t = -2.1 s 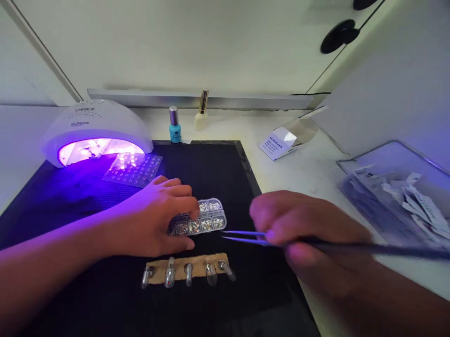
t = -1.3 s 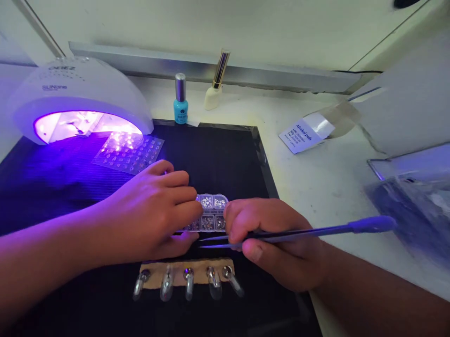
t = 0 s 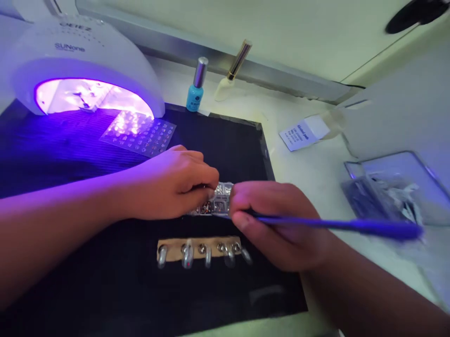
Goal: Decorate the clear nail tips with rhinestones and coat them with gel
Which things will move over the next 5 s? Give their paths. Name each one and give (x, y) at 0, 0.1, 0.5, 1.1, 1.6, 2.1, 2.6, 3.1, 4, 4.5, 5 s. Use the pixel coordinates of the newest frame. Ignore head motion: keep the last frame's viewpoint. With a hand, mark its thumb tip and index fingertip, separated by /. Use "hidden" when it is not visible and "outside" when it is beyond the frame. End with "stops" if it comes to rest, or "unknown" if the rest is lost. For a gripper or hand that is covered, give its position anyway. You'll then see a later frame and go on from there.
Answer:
long metal tweezers: (316, 223) (326, 208) (292, 177) (316, 203) (315, 202) (314, 204) (312, 202) (313, 205) (309, 206) (311, 201) (311, 206)
right hand: (265, 211)/(283, 235) (268, 209)/(286, 232) (263, 200)/(284, 219) (263, 206)/(283, 224) (258, 208)/(272, 221) (258, 211)/(271, 224) (259, 209)/(271, 224) (259, 213)/(272, 222) (259, 208)/(281, 224) (259, 206)/(279, 221) (259, 213)/(274, 226)

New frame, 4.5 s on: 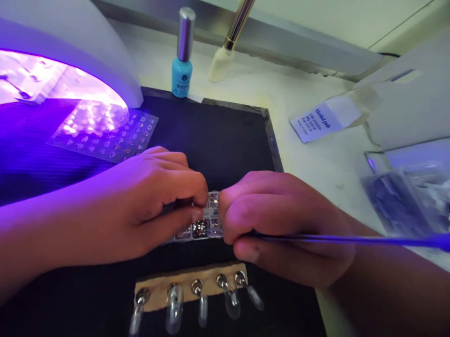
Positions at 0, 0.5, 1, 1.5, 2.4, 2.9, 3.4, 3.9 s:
right hand: (255, 241)/(285, 264) (254, 254)/(278, 269) (256, 244)/(286, 265) (252, 245)/(279, 263) (256, 251)/(286, 265) (258, 248)/(292, 260) (255, 251)/(291, 259) (254, 249)/(286, 263)

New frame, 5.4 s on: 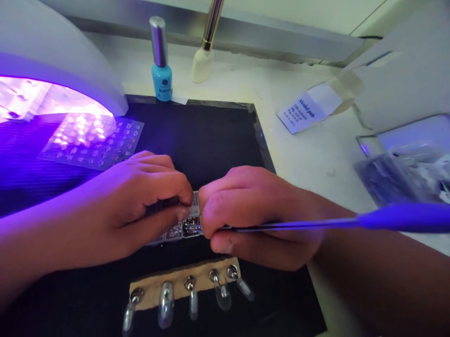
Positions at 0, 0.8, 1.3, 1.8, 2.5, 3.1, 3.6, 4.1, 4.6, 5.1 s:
long metal tweezers: (316, 224) hidden hidden hidden hidden hidden hidden outside (261, 318) (258, 331)
left hand: (219, 204)/(218, 218) (218, 209)/(218, 201) outside (208, 324)/(247, 315) (215, 322)/(264, 298) (214, 320)/(258, 296) (212, 322)/(252, 302) (211, 319)/(256, 299) (211, 320)/(254, 304) (212, 321)/(255, 304)

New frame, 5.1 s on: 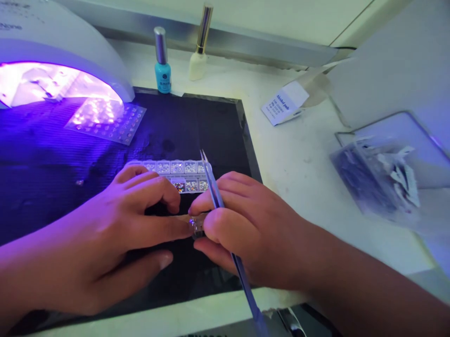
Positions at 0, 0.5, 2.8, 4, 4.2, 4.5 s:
long metal tweezers: (231, 243) (232, 243) (316, 183) (258, 142) (262, 129) (278, 119)
left hand: (199, 246)/(233, 236) (202, 240)/(228, 240) (182, 170)/(185, 174) (229, 168)/(219, 172) stops

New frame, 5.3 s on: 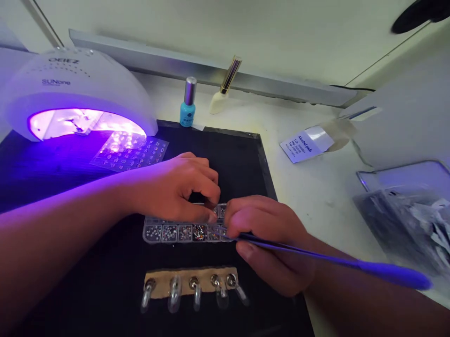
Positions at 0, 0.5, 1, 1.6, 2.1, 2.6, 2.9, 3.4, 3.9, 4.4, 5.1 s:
long metal tweezers: (320, 256) (316, 277) (311, 265) (316, 277) (315, 288) (311, 291) (310, 281) (310, 285) (309, 269) hidden hidden
left hand: (248, 219)/(239, 216) (246, 215)/(236, 216) (246, 215)/(236, 216) (248, 217)/(237, 217) (247, 216)/(236, 218) (246, 213)/(236, 217) (248, 215)/(236, 216) (247, 212)/(236, 215) (248, 216)/(237, 217) (245, 215)/(236, 209) (202, 310)/(222, 322)
right hand: (268, 243)/(270, 253) (255, 242)/(258, 251) (256, 237)/(258, 255) (259, 245)/(255, 252) (254, 245)/(261, 259) (250, 247)/(258, 263) (252, 241)/(257, 259) (249, 247)/(264, 264) (259, 243)/(256, 262) unknown

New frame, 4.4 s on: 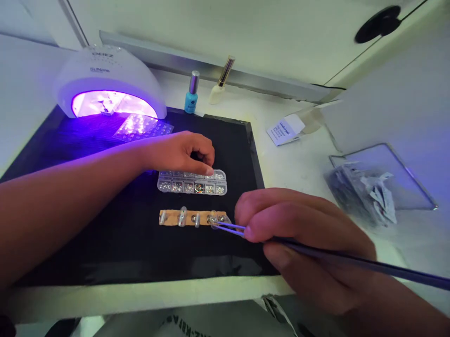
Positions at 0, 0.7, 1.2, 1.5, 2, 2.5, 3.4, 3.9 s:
long metal tweezers: (334, 258) (304, 264) (294, 262) (292, 263) (291, 261) (291, 262) (313, 227) (312, 225)
left hand: (246, 174)/(239, 173) (219, 219)/(231, 226) (220, 221)/(230, 232) (218, 220)/(230, 229) (217, 224)/(234, 230) (219, 223)/(229, 233) (221, 223)/(229, 232) (219, 224)/(235, 230)
right hand: (289, 240)/(280, 246) (273, 240)/(263, 243) (268, 240)/(261, 247) (268, 241)/(259, 247) (268, 238)/(259, 248) (265, 242)/(257, 246) (291, 213)/(281, 224) (288, 211)/(279, 221)

